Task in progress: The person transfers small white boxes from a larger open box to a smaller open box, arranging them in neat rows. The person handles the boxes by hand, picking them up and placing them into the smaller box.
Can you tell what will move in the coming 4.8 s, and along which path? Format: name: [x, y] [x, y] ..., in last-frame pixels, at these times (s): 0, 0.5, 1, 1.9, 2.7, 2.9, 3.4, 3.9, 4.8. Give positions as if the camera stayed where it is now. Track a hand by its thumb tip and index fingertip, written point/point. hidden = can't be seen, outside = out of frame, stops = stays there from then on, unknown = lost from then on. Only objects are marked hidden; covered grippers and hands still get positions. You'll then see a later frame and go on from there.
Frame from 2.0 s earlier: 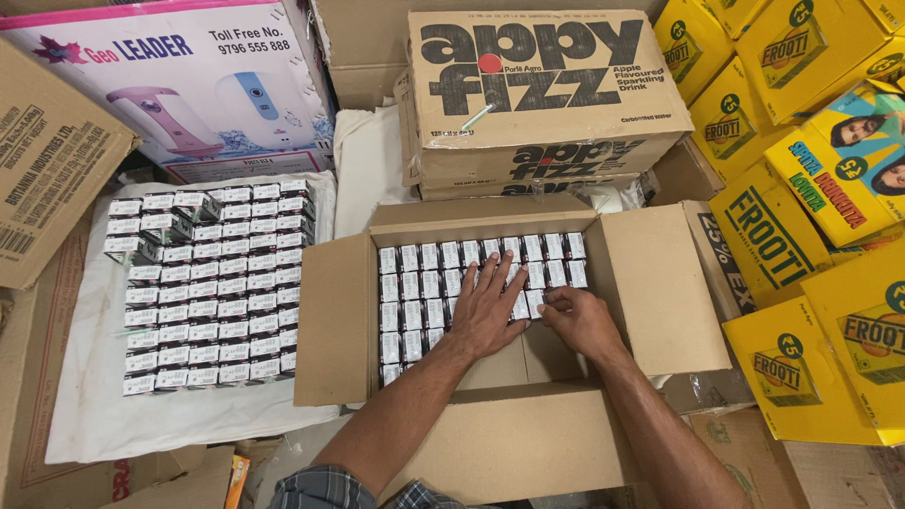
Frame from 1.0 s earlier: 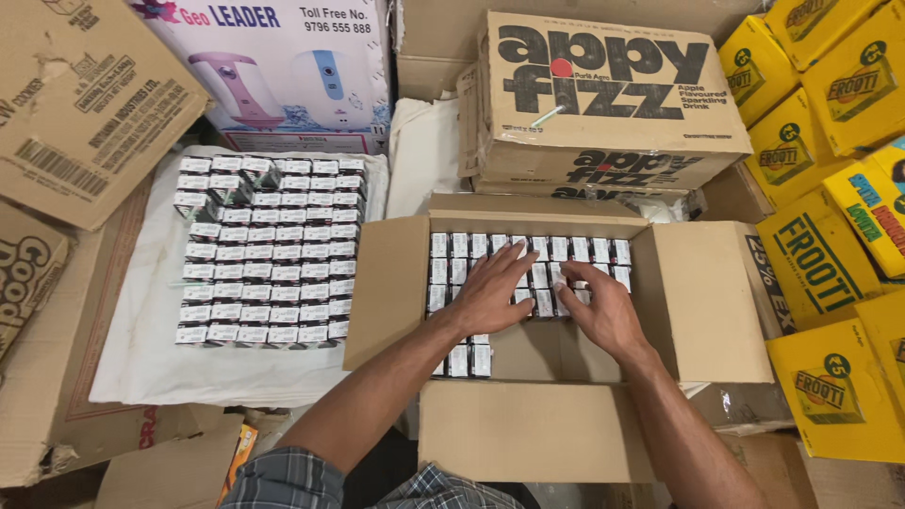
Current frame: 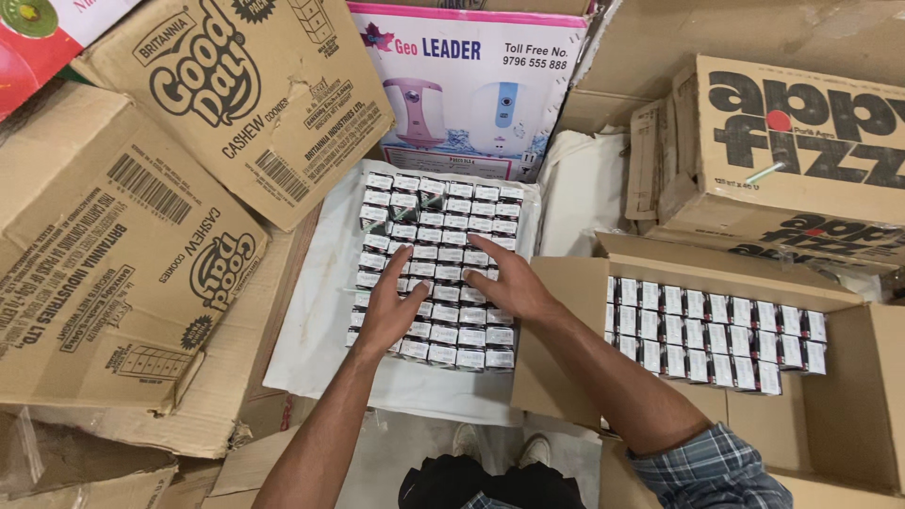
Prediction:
small Appy drink carton: [373, 215] [373, 215] [382, 232] [520, 235] [792, 337] [818, 360] [827, 384] [823, 388] [800, 380]
left hand: [424, 283]/[409, 247] [316, 205]/[338, 206] [324, 223]/[351, 222] [452, 240]/[490, 232] [812, 367]/[826, 313] [840, 392]/[869, 326] [863, 416]/[897, 353] [856, 419]/[885, 358] [802, 408]/[822, 353]
right hand: [469, 278]/[470, 238] [380, 239]/[393, 212] [380, 255]/[395, 223] [522, 264]/[534, 225] [843, 380]/[830, 322] [884, 401]/[862, 341] [878, 418]/[852, 364] [878, 424]/[856, 378] [851, 408]/[845, 364]

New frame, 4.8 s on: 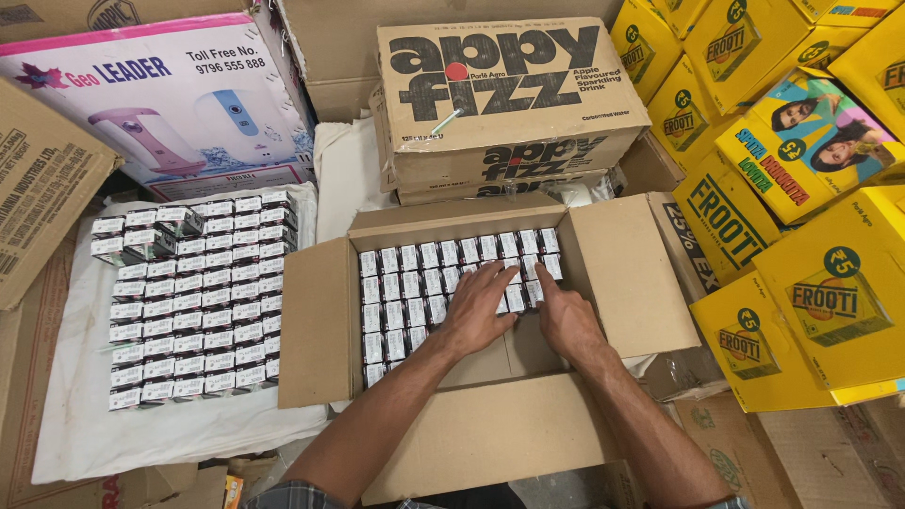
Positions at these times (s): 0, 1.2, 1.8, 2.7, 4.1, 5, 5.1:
small Appy drink carton: [177, 219] [177, 219] [177, 219] [177, 223] [270, 244] [514, 275] [533, 281]
left hand: [515, 318]/[517, 266] [219, 336]/[207, 258] [93, 309]/[82, 270] [109, 230]/[165, 232] [240, 264]/[227, 231] [500, 293]/[499, 252] [519, 297]/[518, 258]
right hand: [542, 305]/[538, 269] [281, 296]/[285, 230] [151, 290]/[162, 242] [153, 246]/[125, 213] [258, 273]/[259, 240] [524, 302]/[542, 280] [541, 302]/[559, 279]

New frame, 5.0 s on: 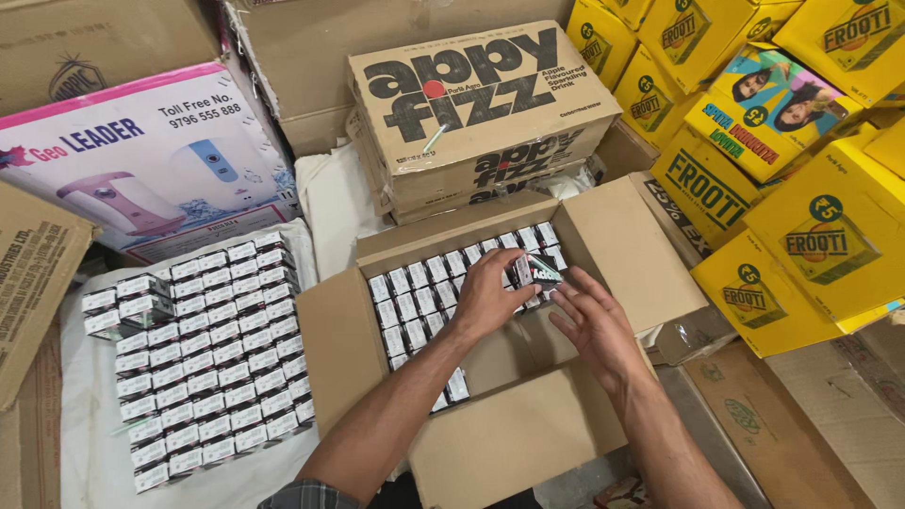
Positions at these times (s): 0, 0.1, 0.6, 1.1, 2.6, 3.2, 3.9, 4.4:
small Appy drink carton: [534, 271] [552, 274] [561, 286] stops
left hand: [533, 291]/[523, 252] [550, 291]/[539, 254] [572, 304]/[564, 269] [568, 307]/[567, 277] [308, 378]/[310, 319] [157, 395]/[146, 353] [73, 364]/[104, 345] [83, 352]/[113, 341]
right hand: [567, 294]/[572, 270] [584, 291]/[588, 266] [596, 276]/[598, 275] [584, 281]/[570, 286] [379, 327]/[368, 295] [198, 360]/[187, 326] [113, 349]/[93, 313] [108, 357]/[91, 313]

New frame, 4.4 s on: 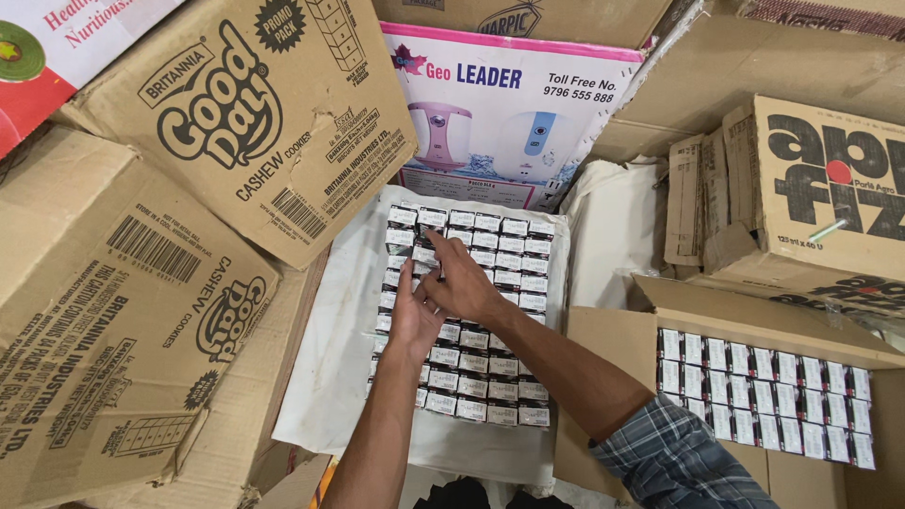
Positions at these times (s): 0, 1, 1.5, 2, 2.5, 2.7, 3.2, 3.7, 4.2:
small Appy drink carton: [426, 250] [515, 278] [634, 386] [731, 450] [740, 466] [730, 463] [712, 450] [721, 455] [716, 456]
left hand: [405, 264]/[410, 258] [520, 316]/[495, 255] [692, 455]/[730, 378] outside/[884, 475] outside/[901, 474] outside/[895, 471] [759, 497]/[828, 445] [780, 464]/[797, 413] [713, 440]/[692, 347]
right hand: [426, 281]/[426, 233] [554, 317]/[560, 269] [699, 416]/[673, 392] [778, 477]/[792, 475] [785, 487]/[793, 496] [780, 482]/[786, 492] [761, 489]/[757, 498] [781, 492]/[792, 508] [763, 471]/[754, 384]

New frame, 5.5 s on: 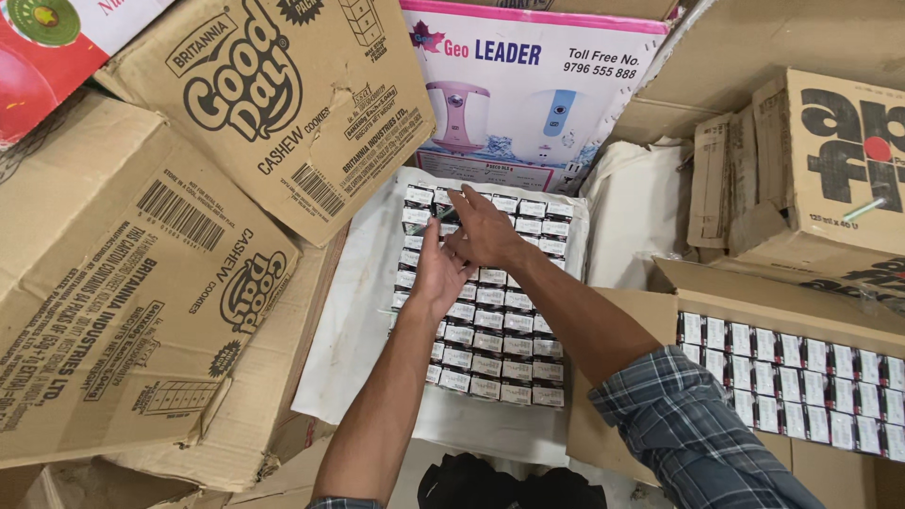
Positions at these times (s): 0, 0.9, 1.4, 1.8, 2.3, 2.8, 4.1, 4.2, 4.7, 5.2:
small Appy drink carton: [447, 202] [478, 223] [540, 237] [642, 301] [810, 425] [803, 471] [760, 449] [761, 450] [748, 448] [748, 448]
left hand: [432, 214]/[459, 214] [486, 226]/[464, 238] [549, 265]/[497, 203] [661, 348]/[636, 237] [848, 499]/[887, 384] outside [796, 507]/[819, 425] [800, 507]/[822, 426] [816, 467]/[855, 403] [647, 361]/[637, 289]
right hand: [447, 241]/[448, 190] [485, 246]/[485, 202] [552, 275]/[565, 228] [665, 339]/[674, 271] [845, 483]/[848, 391] outside/[844, 470] [822, 473]/[837, 494] [825, 474]/[835, 492] [862, 472]/[884, 407] [706, 401]/[745, 320]

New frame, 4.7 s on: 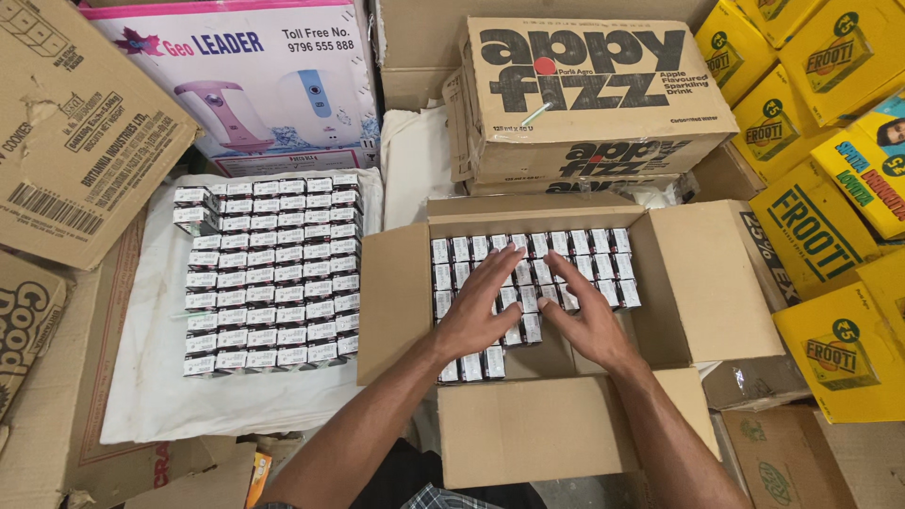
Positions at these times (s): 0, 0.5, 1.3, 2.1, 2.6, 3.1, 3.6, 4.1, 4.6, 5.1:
small Appy drink carton: [191, 218] [191, 218] [191, 218] [197, 222] [270, 220] [370, 222] [511, 280] [560, 323] [551, 325] [554, 328]
left hand: [517, 310]/[525, 251] [350, 262]/[331, 205] [161, 269]/[138, 239] [164, 240]/[146, 217] [208, 237]/[213, 226] [322, 247]/[323, 227] [470, 279]/[477, 257] [534, 301]/[539, 297] [538, 299]/[539, 297] [536, 302]/[542, 304]
right hand: [542, 301]/[550, 249] [395, 278]/[410, 205] [173, 280]/[169, 213] [169, 243]/[188, 209] [253, 235]/[260, 202] [360, 250]/[360, 203] [517, 310]/[509, 259] [566, 347]/[550, 308] [559, 347]/[539, 302] [554, 353]/[545, 299]

